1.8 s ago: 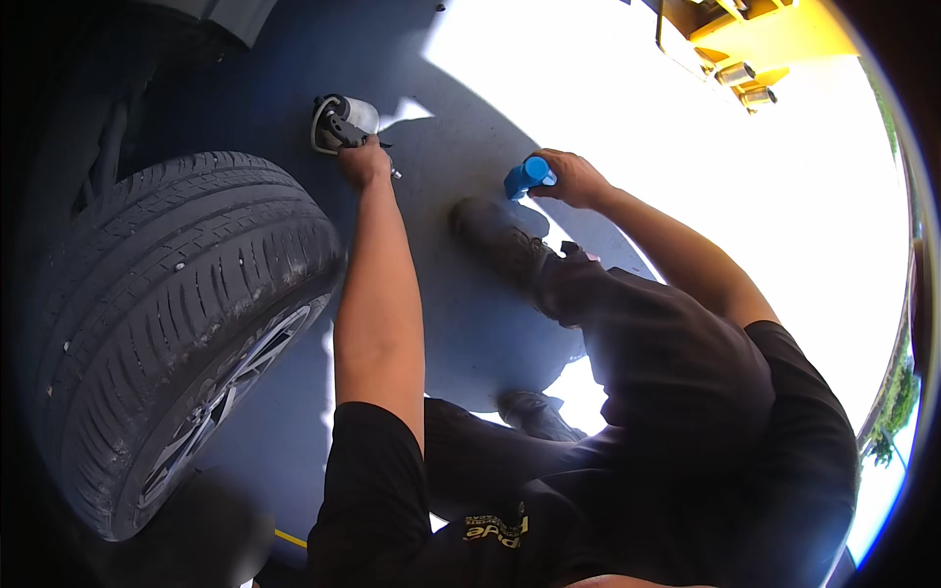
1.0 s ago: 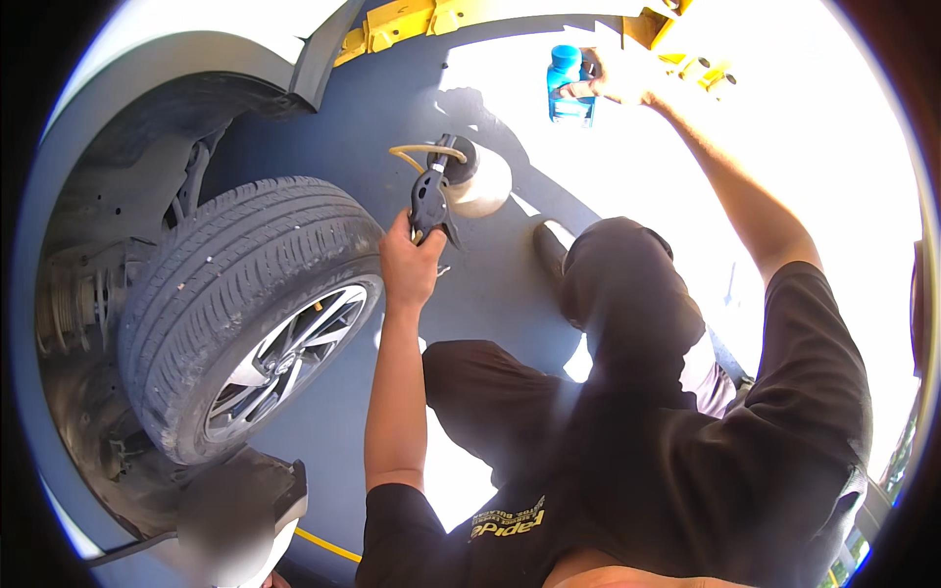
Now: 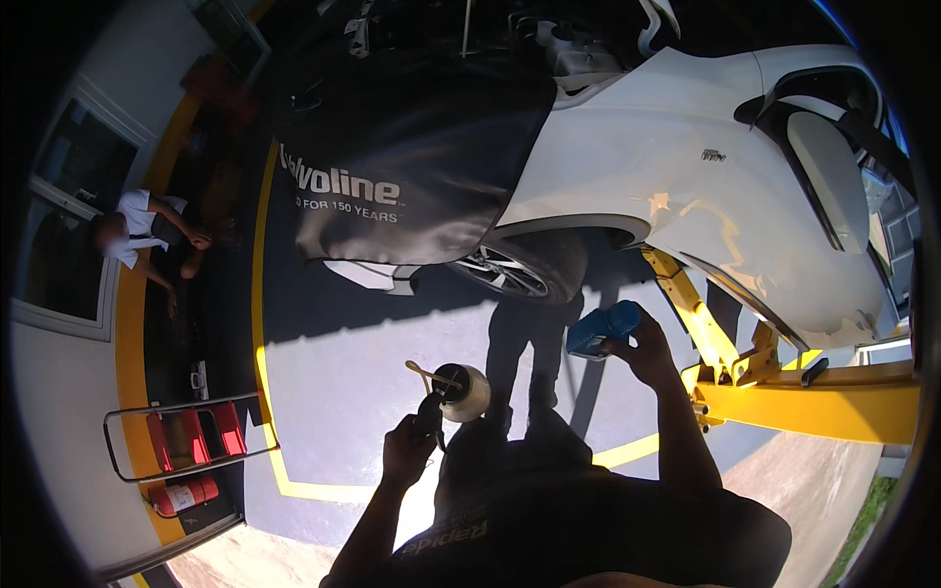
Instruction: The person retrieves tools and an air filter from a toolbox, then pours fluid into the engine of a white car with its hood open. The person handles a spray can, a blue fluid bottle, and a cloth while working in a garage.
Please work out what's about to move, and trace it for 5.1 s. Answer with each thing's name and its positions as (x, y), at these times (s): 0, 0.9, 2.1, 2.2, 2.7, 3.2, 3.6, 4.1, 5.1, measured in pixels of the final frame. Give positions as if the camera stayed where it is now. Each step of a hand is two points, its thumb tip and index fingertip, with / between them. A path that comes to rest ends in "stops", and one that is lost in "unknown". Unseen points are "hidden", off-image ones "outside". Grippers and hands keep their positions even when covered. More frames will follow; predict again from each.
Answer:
brake bleeder gun with white canister: (456, 394) (249, 341) (261, 79) (269, 66) outside outside outside outside outside
blue fluid bottle with blue cap: (603, 329) (229, 248) (293, 29) (303, 15) outside outside outside stops
left hand: (434, 433)/(426, 428) (220, 359)/(219, 356) (243, 72)/(244, 73) (250, 60)/(251, 61) outside outside outside outside outside
right hand: (601, 348)/(611, 312) (249, 267)/(263, 239) (301, 36)/(316, 33) (309, 24)/(324, 21) outside outside outside stops

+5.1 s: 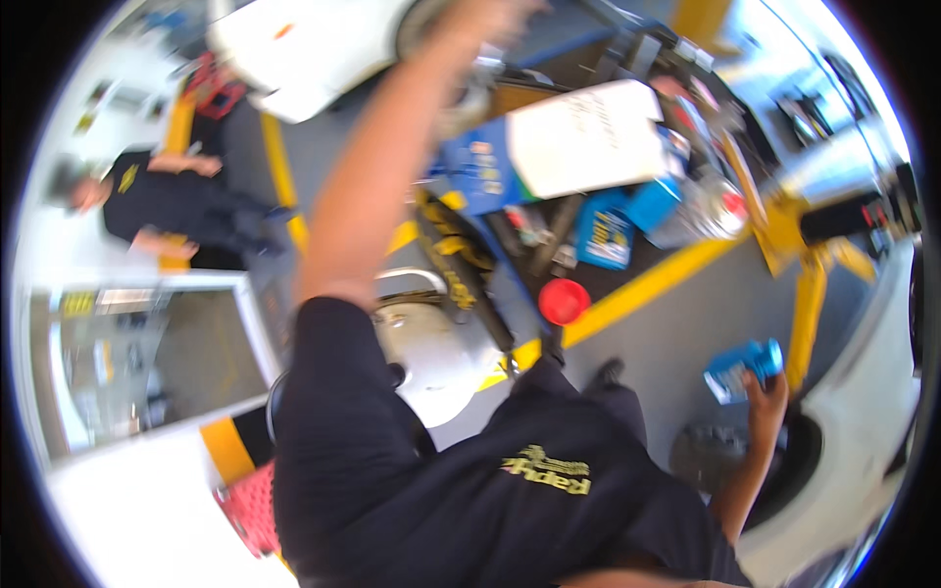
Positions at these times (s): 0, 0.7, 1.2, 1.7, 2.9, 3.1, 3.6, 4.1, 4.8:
brake bleeder gun with white canister: (465, 100) (462, 105) (462, 105) (462, 105) (437, 107) (436, 108) (434, 120) (432, 119) (443, 118)
blue fluid bottle with blue cap: (741, 370) (756, 296) (731, 198) (705, 183) stops
small combination wrench: hidden hidden (371, 86) hidden (468, 74) (461, 78) (453, 78) (453, 78) (466, 77)
left hand: (530, 15)/(534, 19) (427, 24)/(443, 28) (383, 29)/(399, 31) (416, 33)/(425, 42) (419, 103)/(429, 101) (415, 103)/(423, 100) (420, 103)/(429, 101) (420, 106)/(424, 100) (429, 94)/(438, 93)
right hand: (747, 373)/(758, 356) (744, 315)/(764, 279) (703, 211)/(722, 192) (812, 151)/(806, 127) (460, 94)/(464, 97) (453, 97)/(460, 99) (437, 95)/(439, 92) (439, 93)/(439, 91) (448, 91)/(449, 88)

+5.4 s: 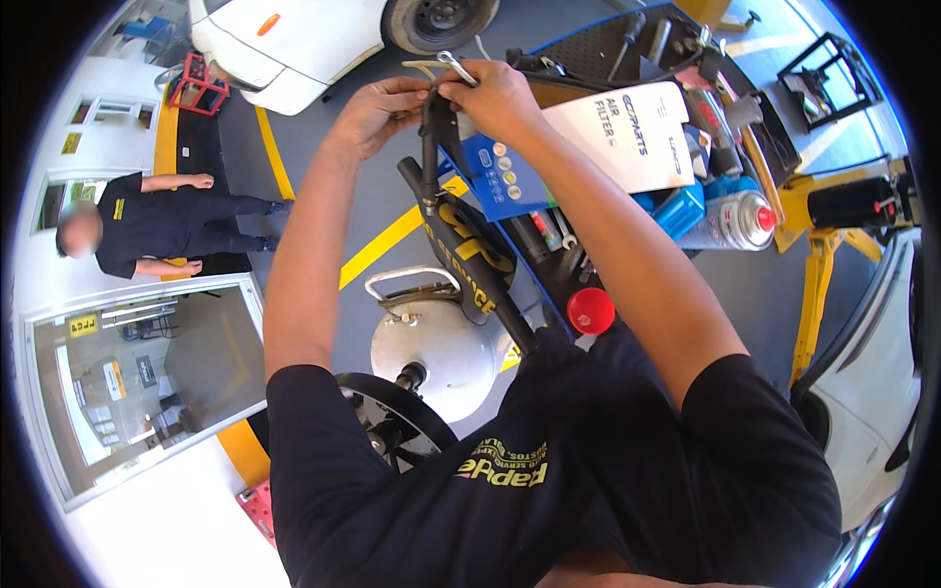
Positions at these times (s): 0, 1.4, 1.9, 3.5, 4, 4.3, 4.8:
brake bleeder gun with white canister: (438, 118) (438, 118) (438, 119) (468, 97) stops
small combination wrench: (457, 69) (455, 67) (456, 68) (720, 89) hidden hidden hidden
right hand: (442, 89)/(443, 82) (442, 87)/(440, 86) (440, 86)/(440, 83) (727, 93)/(721, 85) (899, 397)/(903, 388) unknown

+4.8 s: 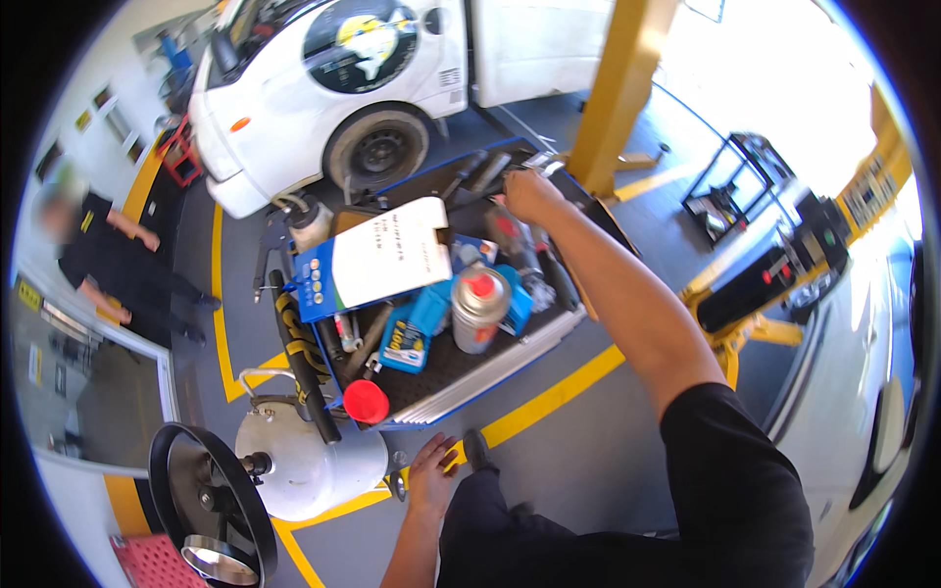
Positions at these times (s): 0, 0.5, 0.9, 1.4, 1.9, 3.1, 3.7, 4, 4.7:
small combination wrench: hidden hidden hidden hidden (596, 410) (623, 407) (562, 423) (556, 403) (510, 363)
medium combination wrench: (355, 330) (355, 330) (335, 355) (305, 395) (272, 445) (506, 435) (526, 457) (513, 439) (475, 384)
blue drawer of sockets: (493, 372) (492, 365) (509, 384) (509, 384) (541, 396) (504, 344) (504, 344) (504, 344) hidden
blue drawer of wrenches: hidden hidden hidden hidden hidden (523, 402) (538, 428) stops
left hand: (442, 446)/(442, 435) (443, 402)/(449, 397) (369, 364)/(361, 358) (353, 330)/(345, 324) (231, 491)/(223, 469) (510, 445)/(504, 439) (525, 469)/(523, 449) (513, 451)/(511, 437) (485, 396)/(473, 391)
right hand: (510, 201)/(516, 196) (493, 194)/(492, 188) (483, 191)/(485, 187) (477, 157)/(478, 149) (595, 421)/(597, 426) (631, 381)/(619, 400) (585, 422)/(570, 424) (567, 410)/(555, 410) (504, 373)/(506, 368)

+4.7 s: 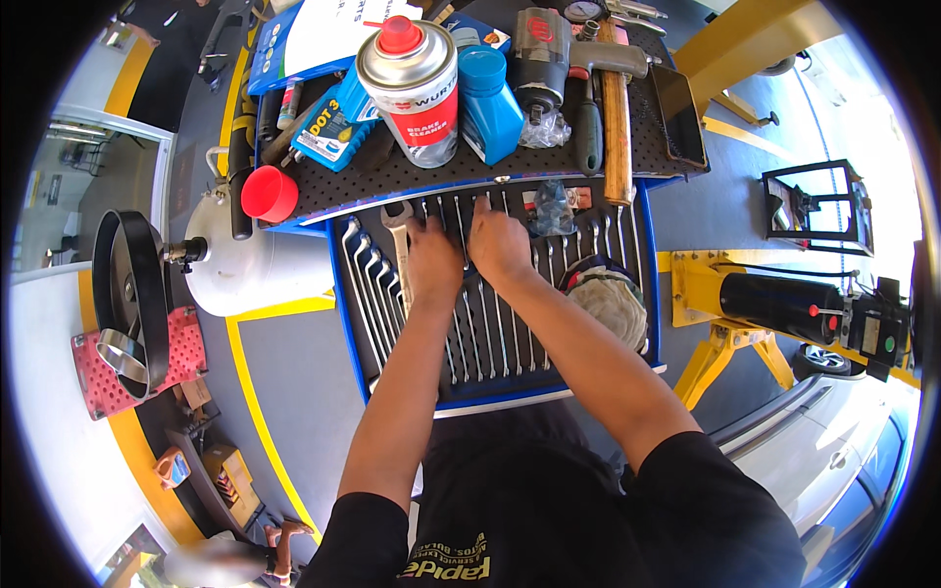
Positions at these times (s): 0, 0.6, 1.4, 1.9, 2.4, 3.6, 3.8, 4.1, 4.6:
small combination wrench: (485, 209) (474, 201) (459, 222) (459, 222) hidden hidden hidden hidden hidden
blue drawer of sockets: hidden hidden hidden hidden hidden (503, 274) (512, 284) (509, 299) (503, 308)
blue drawer of wrenches: (496, 301) (496, 301) (490, 293) (480, 283) (452, 236) hidden hidden hidden hidden
worn beige cloth cap: (606, 306) (606, 306) (763, 356) (648, 303) (577, 210) hidden hidden hidden hidden
ratchet with dark green handle: (588, 118) (588, 118) (588, 118) (588, 118) (588, 118) (652, 38) (642, 29) (622, 30) (680, 87)
left hand: (444, 237)/(434, 226) (441, 251)/(426, 215) (426, 416)/(424, 408) (405, 397)/(412, 405) (402, 279)/(414, 286) (416, 351)/(426, 355) (422, 384)/(433, 383) (427, 421)/(444, 423) (427, 424)/(442, 392)
right hand: (477, 219)/(484, 215) (468, 212)/(478, 205) (785, 357)/(774, 317) (663, 299)/(657, 268) (603, 188)/(618, 153) (672, 21)/(658, 31) (670, 28)/(642, 2) (631, 5)/outside (772, 71)/(757, 77)

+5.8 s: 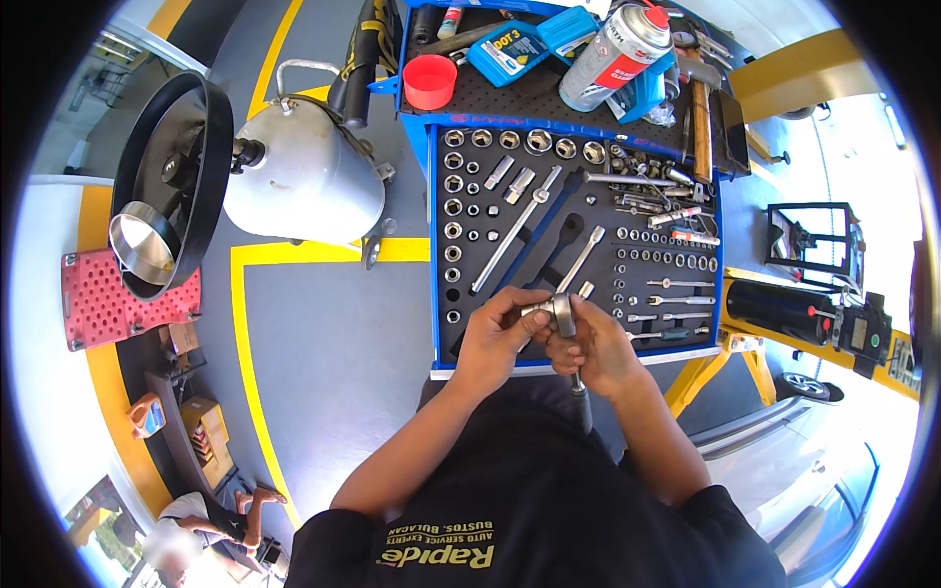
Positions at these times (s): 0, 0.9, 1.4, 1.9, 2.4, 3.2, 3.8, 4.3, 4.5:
ratchet with dark green handle: (572, 360) (533, 271) (526, 269) (531, 234) stops
chrome socket: (535, 310) (442, 275) hidden hidden hidden hidden hidden hidden hidden
long steel breaker bar: (458, 41) (458, 41) (458, 41) (458, 41) (467, 42) (481, 44) (494, 27) outside outside
red spray can cap: (429, 82) (429, 82) (429, 82) (429, 82) (429, 82) (429, 82) (429, 82) (429, 82) (435, 159)
left hand: (545, 314)/(546, 298) (449, 294)/(448, 290) (451, 295)/(440, 266) (520, 307)/(507, 301) (525, 284)/(512, 281) (453, 77)/(453, 67) (458, 53)/(449, 25) outside unknown
right hand: (573, 294)/(548, 326) (554, 226)/(569, 250) (562, 219)/(584, 237) (700, 25)/(695, 30) outside (749, 100)/(718, 77) (492, 126)/(490, 68) (497, 130)/(489, 78) (491, 138)/(494, 79)

